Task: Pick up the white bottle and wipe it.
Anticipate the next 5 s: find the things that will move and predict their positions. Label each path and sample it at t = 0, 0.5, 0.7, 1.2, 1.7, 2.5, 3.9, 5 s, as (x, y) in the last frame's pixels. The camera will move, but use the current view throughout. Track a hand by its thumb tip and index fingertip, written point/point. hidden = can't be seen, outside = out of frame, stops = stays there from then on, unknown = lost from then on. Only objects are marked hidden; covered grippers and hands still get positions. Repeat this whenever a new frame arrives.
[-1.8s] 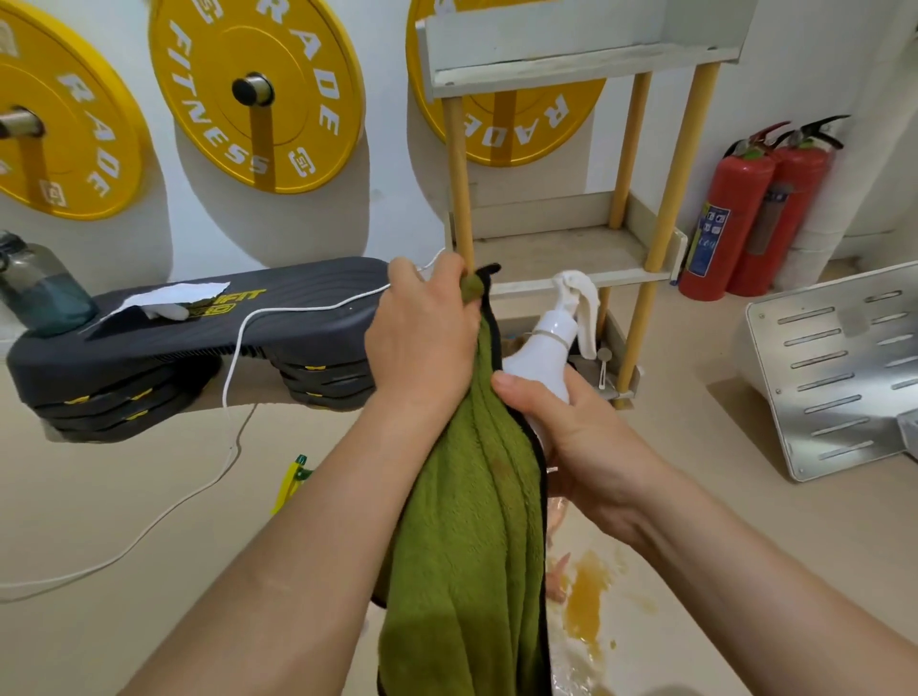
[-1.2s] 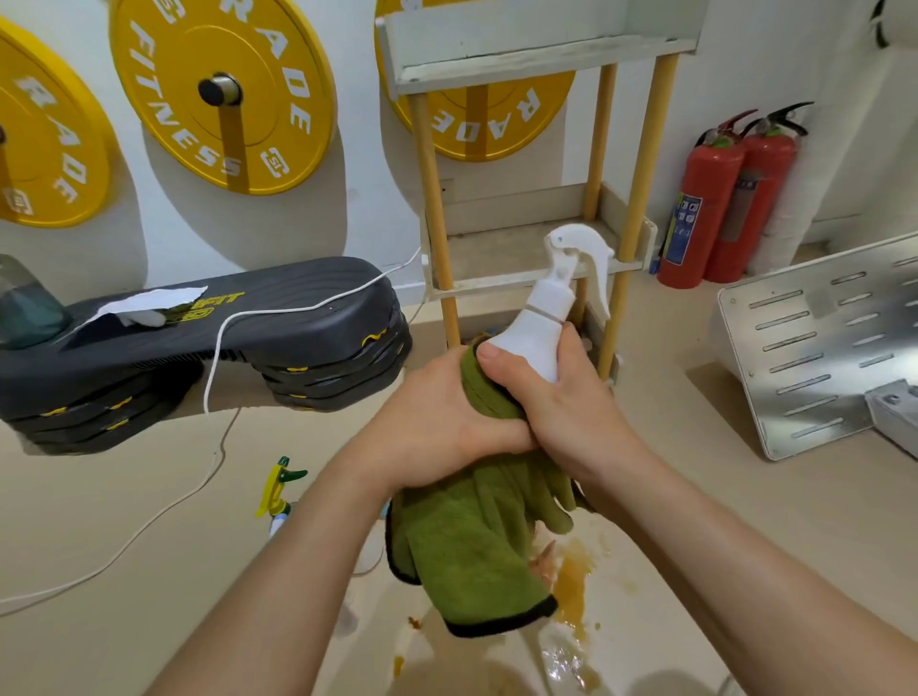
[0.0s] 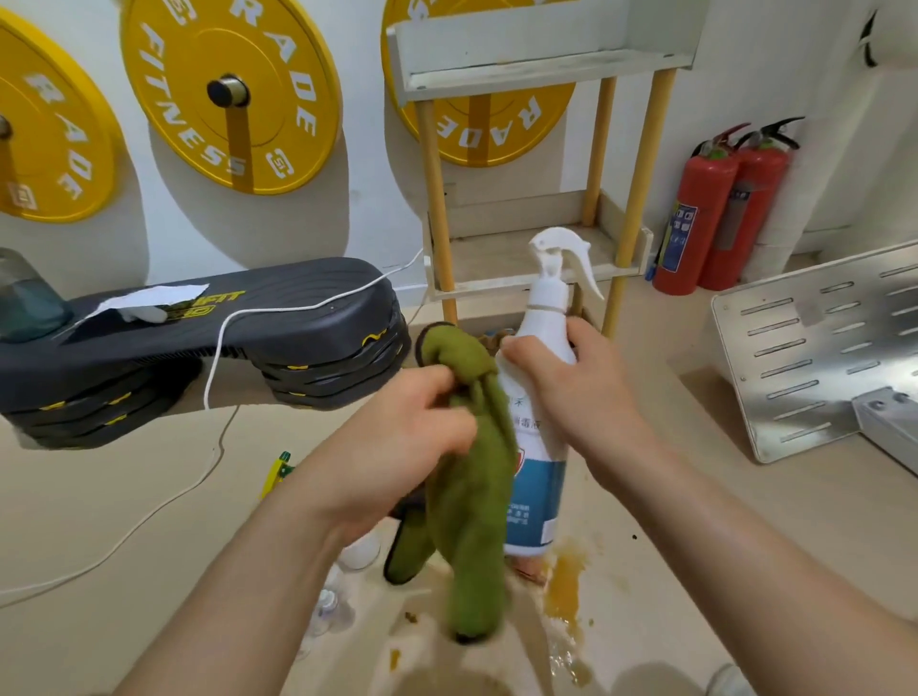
white spray bottle with teal label: (534, 416) (516, 395) (497, 405) (518, 385) (503, 383) (531, 372) (417, 409) (451, 396)
green cloth with black trim: (466, 481) (489, 545) (477, 574) (495, 463) (495, 563) (479, 549) (378, 466) (390, 465)
left hand: (473, 435)/(494, 424) (479, 369)/(500, 375) (470, 382)/(522, 399) (548, 472)/(473, 367) (546, 469)/(483, 392) (542, 478)/(495, 395) (369, 322)/(366, 324) (339, 338)/(370, 359)
right hand: (502, 335)/(520, 341) (503, 320)/(501, 338) (488, 322)/(485, 350) (539, 316)/(536, 339) (473, 318)/(497, 324) (545, 271)/(528, 299) (428, 490)/(426, 443) (445, 470)/(485, 400)

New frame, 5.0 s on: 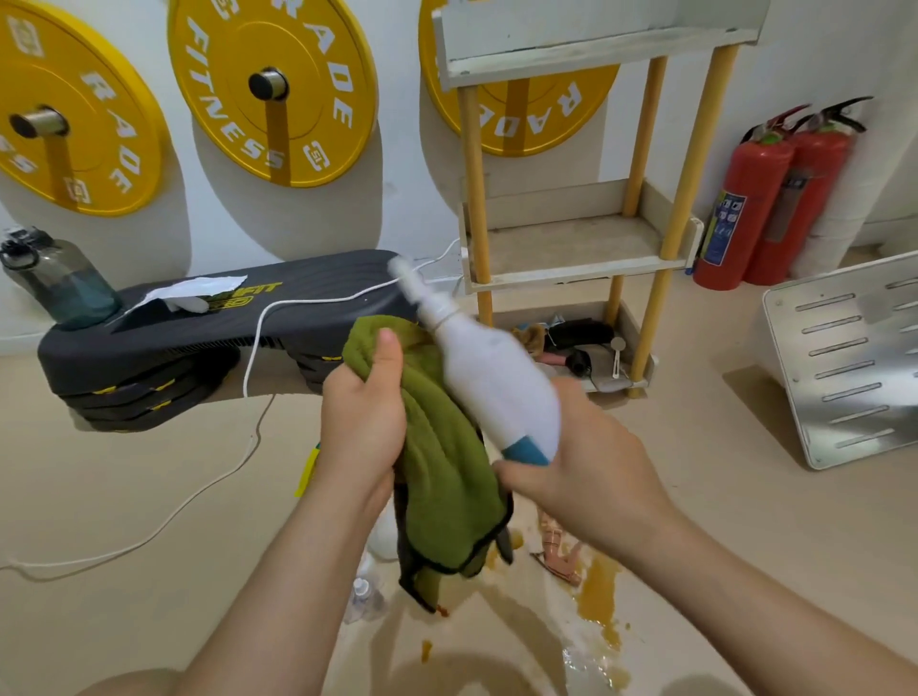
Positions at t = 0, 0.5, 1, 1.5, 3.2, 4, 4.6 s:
white spray bottle with teal label: (499, 390) (515, 408) (533, 420) (549, 410) (538, 429) (607, 358) (531, 389)
green cloth with black trim: (438, 459) (446, 378) (396, 494) (412, 478) (509, 578) (551, 457) (482, 571)
left hand: (387, 328)/(417, 350) (483, 362)/(458, 407) (298, 310)/(347, 352) (395, 343)/(404, 407) (525, 446)/(493, 423) (551, 405)/(578, 395) (508, 343)/(519, 363)
right hand: (492, 465)/(533, 395) (590, 446)/(564, 357) (596, 469)/(579, 374) (622, 421)/(600, 334) (587, 462)/(477, 473) (551, 389)/(544, 381) (495, 444)/(498, 413)

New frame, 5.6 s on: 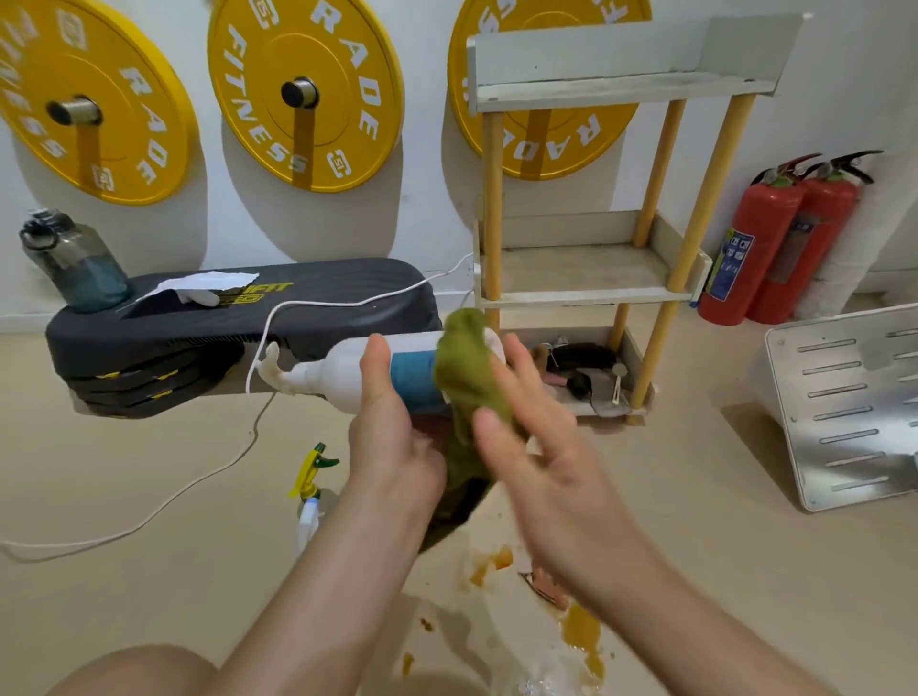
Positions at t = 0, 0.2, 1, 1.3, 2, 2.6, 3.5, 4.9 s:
white spray bottle with teal label: (387, 375) (393, 373) (454, 373) (446, 364) (447, 375) (406, 364) (357, 445) (227, 500)
green cloth with black trim: (466, 395) (515, 368) (520, 456) (481, 412) (473, 428) (420, 538) (415, 579) (412, 577)
left hand: (385, 322)/(419, 355) (413, 342)/(438, 360) (503, 378)/(456, 361) (448, 357)/(450, 364) (434, 352)/(453, 374) (424, 393)/(395, 346) (364, 443)/(328, 405) (259, 502)/(213, 491)
right hand: (472, 407)/(472, 328) (511, 378)/(529, 292) (521, 391)/(489, 395) (479, 420)/(478, 341) (471, 444)/(461, 364) (493, 435)/(450, 438) (421, 427)/(401, 449) (412, 491)/(398, 510)

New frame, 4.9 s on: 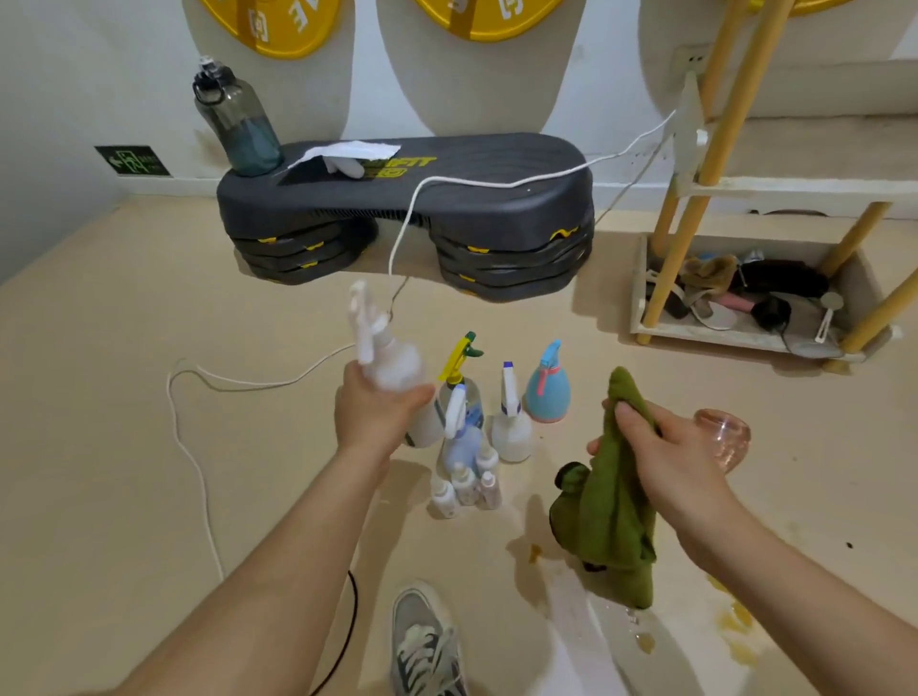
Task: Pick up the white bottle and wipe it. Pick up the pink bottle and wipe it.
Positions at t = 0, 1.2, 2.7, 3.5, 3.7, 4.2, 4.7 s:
white spray bottle with teal label: (394, 373) (519, 479) stops
green cloth with black trim: (610, 495) (631, 505) (701, 550) (839, 484) (899, 476) (864, 619) (861, 550)
translucent pink spray bottle: (721, 442) (721, 442) (707, 436) (779, 451) (814, 469) (804, 521) (875, 435)
left hand: (437, 382)/(387, 362) (457, 501)/(464, 491) (731, 456)/(704, 450) (803, 483)/(761, 423) (824, 513)/(803, 440) (776, 490)/(829, 486) (816, 432)/(833, 465)
right hand: (617, 403)/(596, 421) (670, 462)/(654, 466) (727, 582)/(739, 593) (849, 465)/(848, 479) (820, 451)/(872, 456) (804, 584)/(791, 500) (878, 455)/(832, 435)

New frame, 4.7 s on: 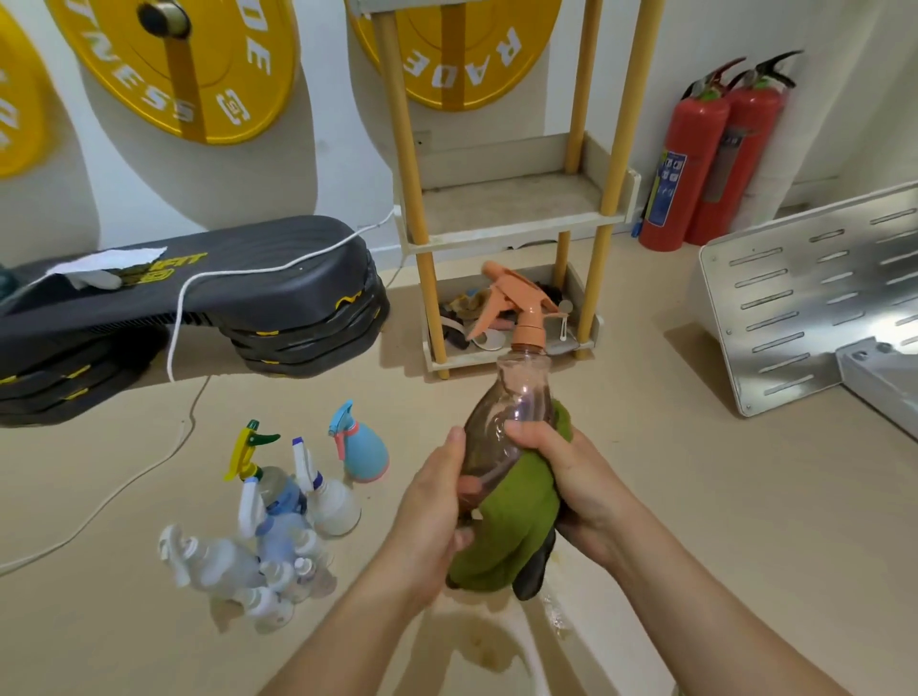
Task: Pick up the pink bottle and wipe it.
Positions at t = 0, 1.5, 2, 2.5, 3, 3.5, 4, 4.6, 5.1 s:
green cloth with black trim: (514, 509) (555, 448) (452, 506) (486, 487) (473, 436) (421, 446) (448, 414) (427, 445) (470, 461)
translucent pink spray bottle: (509, 416) (482, 379) (517, 409) (549, 416) (496, 429) (434, 482) (422, 392) (457, 381) (508, 349)
left hand: (468, 428)/(498, 447) (496, 469)/(452, 363) (431, 420)/(433, 382) (458, 392)/(458, 443) (480, 384)/(473, 372) (424, 379)/(421, 383) (460, 358)/(447, 360) (433, 341)/(469, 351) (415, 315)/(453, 313)
right hand: (496, 433)/(490, 425) (449, 392)/(482, 382) (551, 399)/(500, 379) (531, 448)/(534, 379) (463, 478)/(472, 398) (429, 428)/(475, 448) (417, 507)/(469, 356) (470, 423)/(469, 375) (469, 376)/(468, 360)

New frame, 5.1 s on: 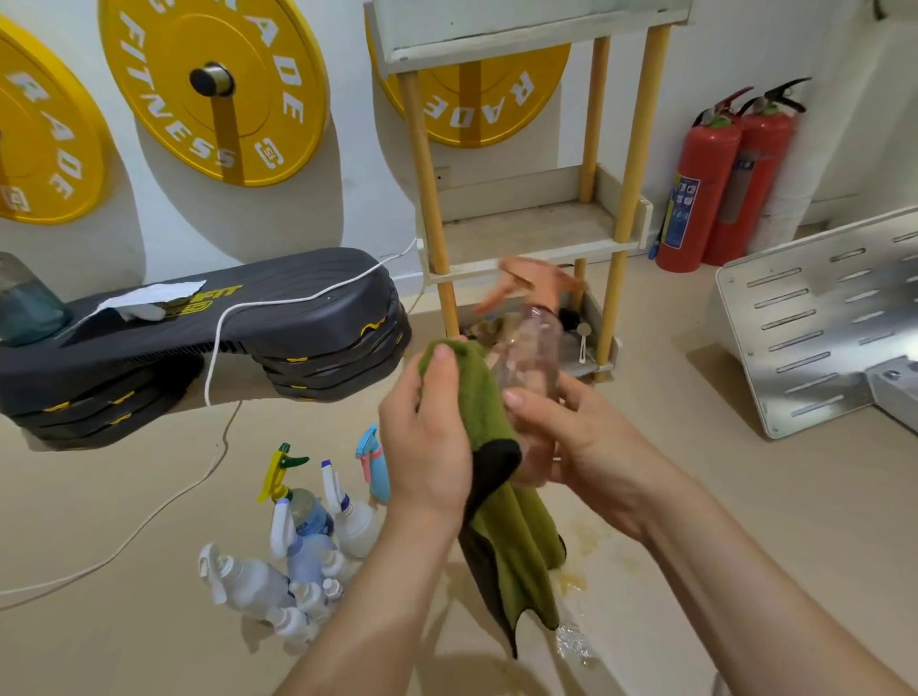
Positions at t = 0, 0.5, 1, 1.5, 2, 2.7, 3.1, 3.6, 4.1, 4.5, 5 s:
green cloth with black trim: (495, 481) (484, 399) (514, 428) (486, 419) (475, 418) (419, 457) (366, 439) (375, 465) (369, 406) (428, 437) (435, 327)
translucent pink spray bottle: (528, 376) (535, 414) (525, 343) (482, 433) (472, 367) (488, 390) (436, 435) (488, 419) (515, 425) (497, 420) (480, 435)
left hand: (443, 346)/(477, 344) (440, 340)/(465, 375) (525, 352)/(513, 315) (502, 325)/(459, 334) (508, 357)/(476, 350) (348, 313)/(349, 289) (351, 246)/(358, 302) (432, 288)/(432, 316) (339, 228)/(376, 271) (356, 200)/(398, 242) (392, 292)/(418, 306)
right hand: (492, 402)/(491, 386) (533, 369)/(477, 381) (515, 366)/(496, 356) (471, 398)/(464, 344) (440, 487)/(472, 333) (478, 468)/(523, 362) (435, 513)/(453, 382) (530, 498)/(490, 361) (560, 502)/(528, 367) (571, 478)/(473, 441) (520, 474)/(468, 411)

